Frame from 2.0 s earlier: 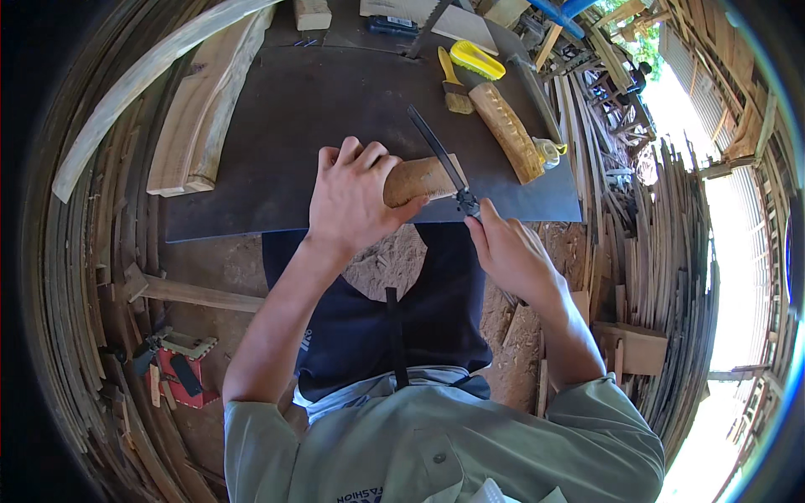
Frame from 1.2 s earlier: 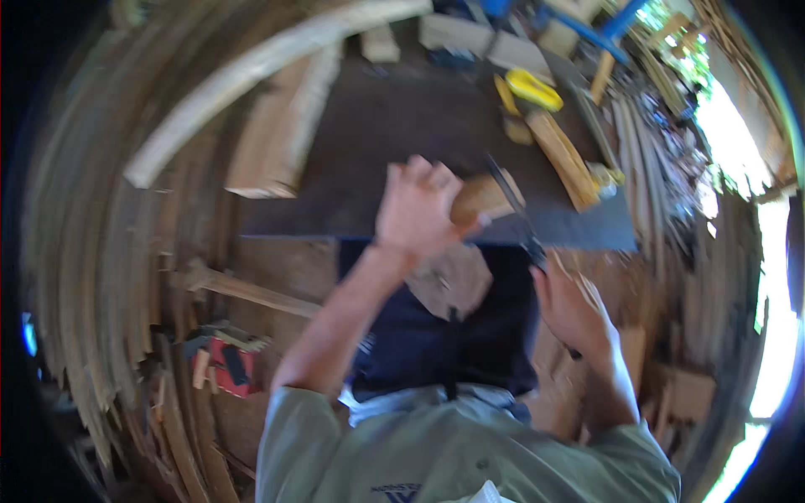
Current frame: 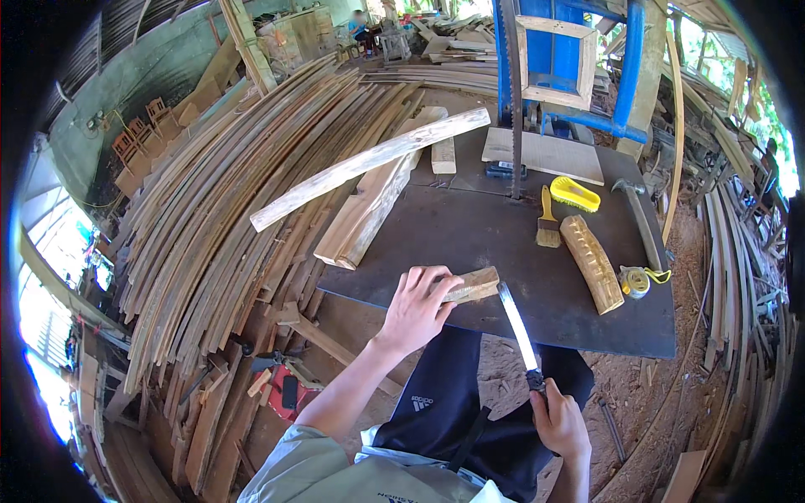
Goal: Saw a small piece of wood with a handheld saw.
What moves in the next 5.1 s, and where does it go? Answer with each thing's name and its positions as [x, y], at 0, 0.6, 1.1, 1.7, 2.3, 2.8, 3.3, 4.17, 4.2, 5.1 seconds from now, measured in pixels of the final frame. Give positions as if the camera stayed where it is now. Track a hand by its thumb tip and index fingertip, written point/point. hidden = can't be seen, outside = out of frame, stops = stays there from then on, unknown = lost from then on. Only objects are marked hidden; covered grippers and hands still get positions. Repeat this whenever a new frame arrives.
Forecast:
small wooden block: [463, 288] [463, 285] [463, 284] [462, 274] [463, 273] [470, 274] stops
folding hand saw with black handle: [531, 366] [526, 365] [524, 362] [524, 366] [497, 318] [494, 309] [492, 312] [500, 313] [500, 313] [498, 325]
left hand: [455, 305]/[459, 282] [475, 294]/[465, 267] [483, 304]/[463, 265] [479, 294]/[457, 258] [482, 289]/[456, 261] [463, 271]/[459, 261] stops
right hand: [535, 394]/[544, 396] [526, 396]/[534, 393] [523, 393]/[533, 394] [523, 396]/[531, 396] [495, 345]/[509, 348] [491, 334]/[506, 336] [488, 335]/[503, 342] [497, 341]/[511, 341] [498, 341]/[511, 343] [491, 348]/[505, 353]

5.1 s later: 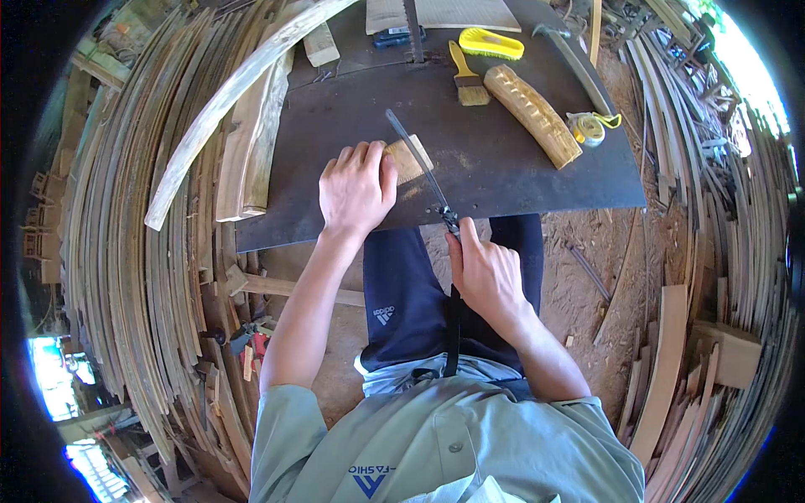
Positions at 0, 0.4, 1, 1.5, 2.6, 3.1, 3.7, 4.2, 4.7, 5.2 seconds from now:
small wooden block: [396, 163] [400, 161] [402, 160] [403, 157] [403, 157] [407, 157] [405, 159] [404, 155] [415, 160] [414, 155]
folding hand saw with black handle: [447, 209] [439, 199] [435, 195] [436, 192] [430, 192] [434, 200] [421, 176] [413, 163] [426, 171] [425, 178]
left hand: [386, 156]/[379, 152] [387, 155]/[380, 150] [389, 153]/[381, 149] [391, 150]/[379, 151] [394, 148]/[380, 155] [393, 148]/[381, 149] [395, 148]/[382, 148] stops
right hand: [448, 237]/[465, 237] [444, 230]/[460, 230] [440, 227]/[458, 226] [439, 222]/[457, 223] [430, 223]/[448, 224] [435, 231]/[454, 234] [429, 210]/[444, 213] [434, 200]/[441, 191] [433, 210]/[449, 208] [445, 223]/[452, 215]

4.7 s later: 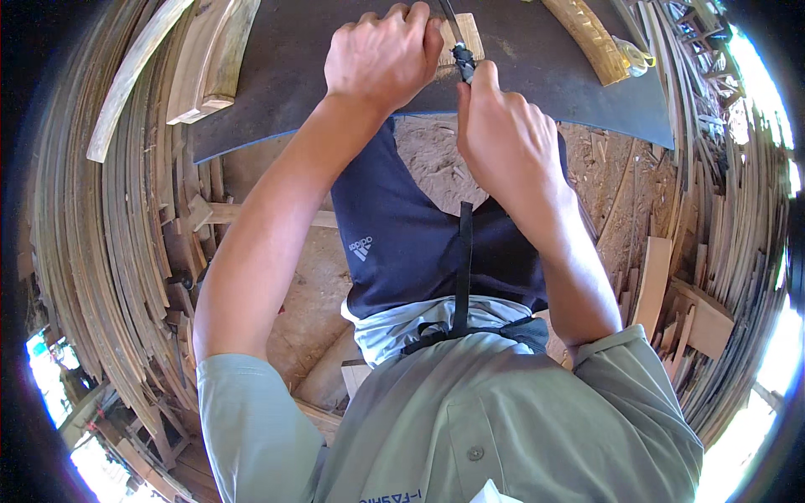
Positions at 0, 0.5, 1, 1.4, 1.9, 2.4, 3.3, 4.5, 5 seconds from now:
small wooden block: [444, 40] [440, 36] [439, 31] [426, 30] [419, 36] outside [349, 18] [397, 55] [396, 53]
folding hand saw with black handle: [462, 52] [463, 57] [482, 94] [481, 98] [504, 127] [585, 100] [572, 120] [557, 137] [533, 109]
left hand: [431, 22]/[412, 27] [423, 19]/[402, 24] [427, 16]/[404, 19] [409, 16]/[387, 27] [407, 16]/[385, 30] outside [345, 42]/[302, 1] [401, 84]/[354, 55] [395, 86]/[353, 52]
right hand: [467, 98]/[484, 101] [485, 114]/[494, 106] [498, 137]/[512, 138] [494, 139]/[512, 142] [512, 162]/[528, 158] [575, 131]/[575, 126] [570, 148]/[571, 153] [559, 172]/[563, 176] [541, 146]/[552, 145]

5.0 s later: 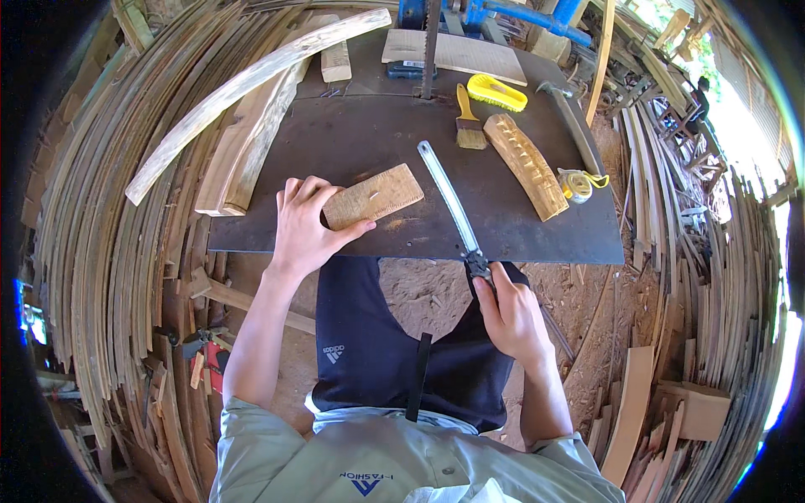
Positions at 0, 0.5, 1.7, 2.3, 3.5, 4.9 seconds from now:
folding hand saw with black handle: [473, 251] [432, 213] [428, 219] [423, 213] [423, 217] [420, 209]
left hand: [366, 227]/[339, 193] [386, 204]/[371, 173] [393, 206]/[377, 175] stops
right hand: [477, 284]/[489, 281] [440, 243]/[460, 246] [435, 250]/[454, 251] [432, 246]/[451, 246] [429, 251]/[449, 253] [426, 244]/[447, 242]

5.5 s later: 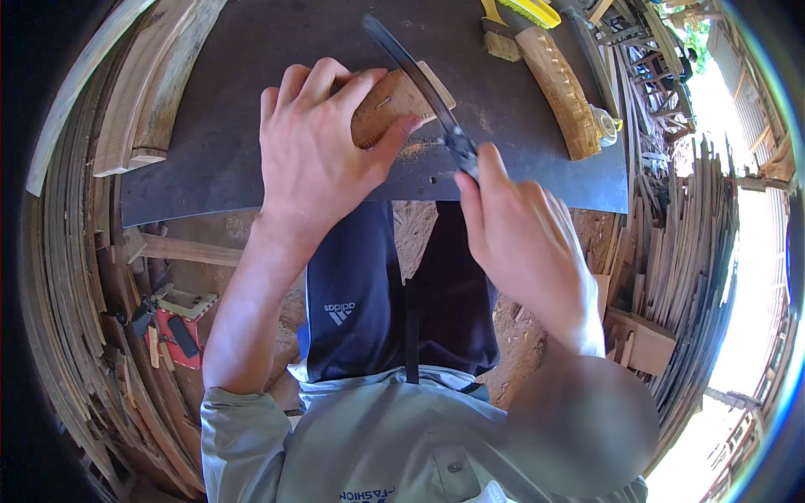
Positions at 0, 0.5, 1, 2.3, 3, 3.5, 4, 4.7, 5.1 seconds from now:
small wooden block: [389, 109] [397, 107] [403, 102] [387, 103] [366, 106] [370, 85] [346, 89] stops
folding hand saw with black handle: [455, 135] [463, 143] [481, 156] [455, 152] [527, 198] [504, 207] [483, 215] [468, 200] [458, 195]
left hand: [405, 122]/[381, 75] [413, 120]/[383, 78] [415, 119]/[385, 80] [398, 119]/[373, 77] [390, 121]/[360, 79] [377, 110]/[369, 55] [351, 111]/[340, 59] [358, 115]/[344, 58] [364, 103]/[341, 56]
right hand: [463, 184]/[487, 183] [472, 183]/[499, 185] [481, 190]/[508, 188] [461, 188]/[487, 187] [524, 237]/[534, 228] [499, 252]/[519, 241] [481, 259]/[499, 243] [456, 259]/[478, 230] [450, 243]/[470, 228]

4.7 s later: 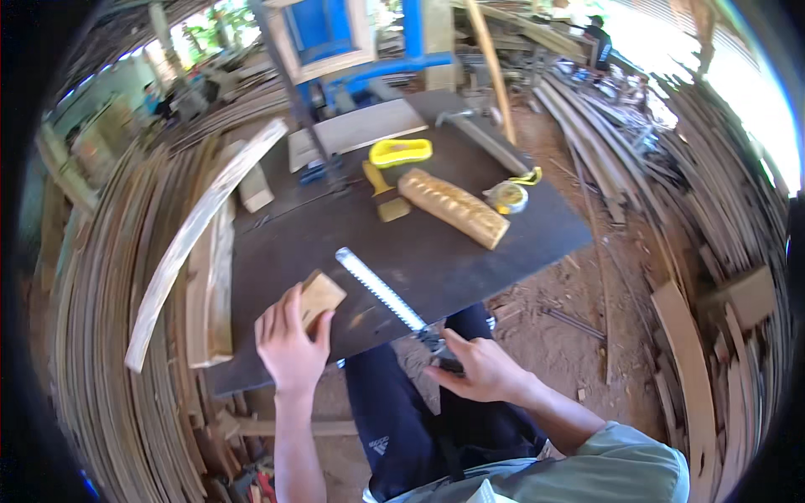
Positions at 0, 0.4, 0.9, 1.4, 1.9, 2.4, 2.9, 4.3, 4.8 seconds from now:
folding hand saw with black handle: [421, 329] [415, 330] [376, 321] [373, 321] [367, 322] [362, 312] [347, 301] [364, 308] [337, 299]
right hand: [428, 373]/[445, 345] [424, 364]/[436, 347] [390, 349]/[404, 335] [387, 349]/[401, 335] [381, 347]/[397, 341] [376, 340]/[391, 328] [368, 329]/[384, 322] [374, 327]/[390, 321] [361, 324]/[376, 316]

